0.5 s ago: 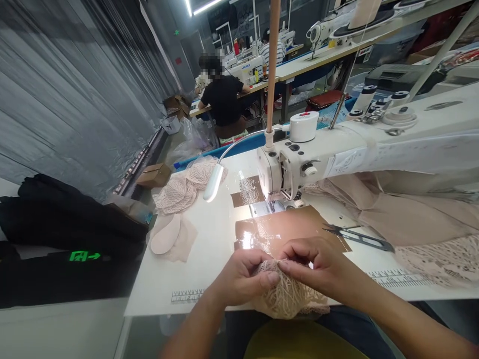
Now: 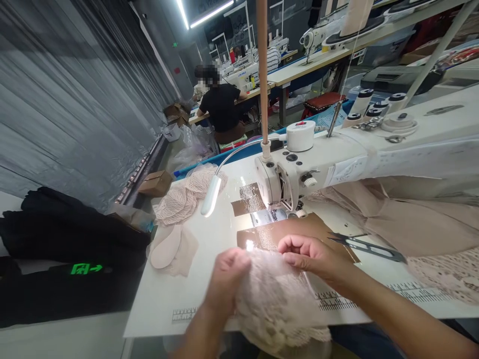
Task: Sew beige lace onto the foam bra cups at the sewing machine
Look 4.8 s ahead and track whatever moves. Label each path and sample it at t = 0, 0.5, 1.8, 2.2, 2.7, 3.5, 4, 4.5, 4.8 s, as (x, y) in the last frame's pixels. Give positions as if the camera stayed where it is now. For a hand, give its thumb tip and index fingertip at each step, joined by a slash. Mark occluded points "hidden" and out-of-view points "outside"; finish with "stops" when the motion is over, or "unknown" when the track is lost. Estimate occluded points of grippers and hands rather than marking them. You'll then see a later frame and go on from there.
foam bra cup with beige lace: (277, 301) (252, 237) (253, 225) (251, 222) (246, 228) (275, 267) (265, 257) (257, 244) (255, 244)
left hand: (248, 258)/(241, 270) (268, 238)/(273, 245) (275, 226)/(280, 223) (269, 221)/(276, 216) (255, 243)/(272, 241) (271, 238)/(279, 227) (264, 232)/(276, 219) (267, 245)/(277, 239) (268, 246)/(270, 252)
right hand: (284, 254)/(283, 258) (292, 233)/(287, 238) (296, 232)/(276, 225) (297, 232)/(278, 228) (296, 230)/(277, 225) (300, 234)/(279, 226) (295, 229)/(278, 223) (298, 229)/(283, 230) (298, 230)/(285, 233)

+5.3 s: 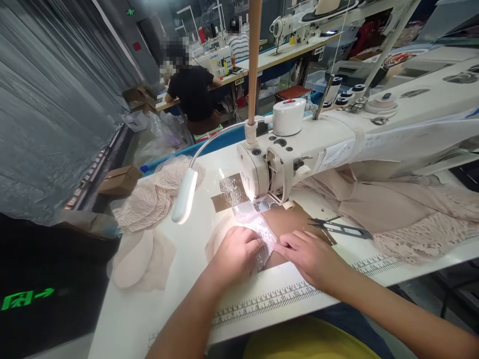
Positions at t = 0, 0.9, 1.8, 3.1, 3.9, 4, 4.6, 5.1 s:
foam bra cup with beige lace: (239, 241) (239, 240) (239, 239) (230, 216) (228, 213) (228, 213) (236, 238) (245, 244)
left hand: (258, 248)/(267, 245) (259, 251)/(271, 244) (252, 253)/(265, 231) (241, 221)/(255, 208) (247, 216)/(257, 212) (247, 216)/(257, 211) (249, 226)/(252, 225) (259, 227)/(263, 217)
right hand: (300, 256)/(274, 250) (296, 251)/(277, 250) (294, 245)/(276, 244) (279, 225)/(261, 218) (276, 219)/(259, 218) stops

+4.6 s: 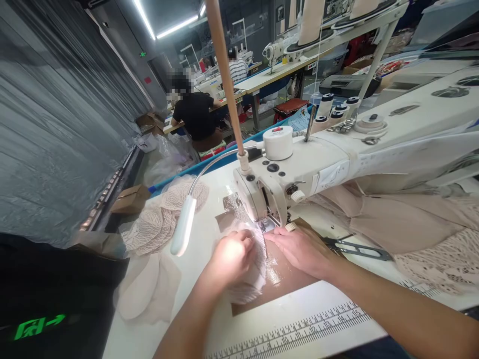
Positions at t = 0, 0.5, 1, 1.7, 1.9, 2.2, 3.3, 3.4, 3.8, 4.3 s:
foam bra cup with beige lace: (241, 262) (251, 269) (251, 268) (248, 265) (248, 264) (248, 264) (245, 248) (245, 248) (243, 245) (238, 243)
left hand: (254, 248)/(257, 247) (264, 249)/(268, 237) (263, 248)/(267, 235) (262, 254)/(267, 245) (262, 255)/(267, 243) (263, 254)/(268, 240) (262, 248)/(268, 238) (262, 248)/(267, 239) (260, 247)/(265, 232) (258, 243)/(263, 231)
right hand: (280, 240)/(265, 239) (280, 240)/(267, 240) (279, 240)/(268, 242) (281, 239)/(269, 240) (279, 242)/(271, 247) (280, 243)/(271, 245) (280, 242)/(270, 243) (279, 242)/(271, 245) (280, 241)/(268, 241) (280, 241)/(267, 240)

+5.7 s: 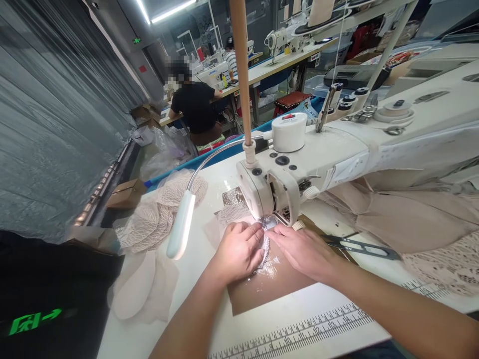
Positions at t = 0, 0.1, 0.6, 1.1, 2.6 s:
left hand: (264, 250)/(267, 231) (264, 250)/(267, 232) (266, 248)/(268, 232) (266, 249)/(264, 234) (267, 251)/(269, 254)
right hand: (284, 239)/(270, 237) (284, 242)/(272, 244) (285, 243)/(273, 243) (287, 237)/(272, 234) (276, 240)/(273, 246)

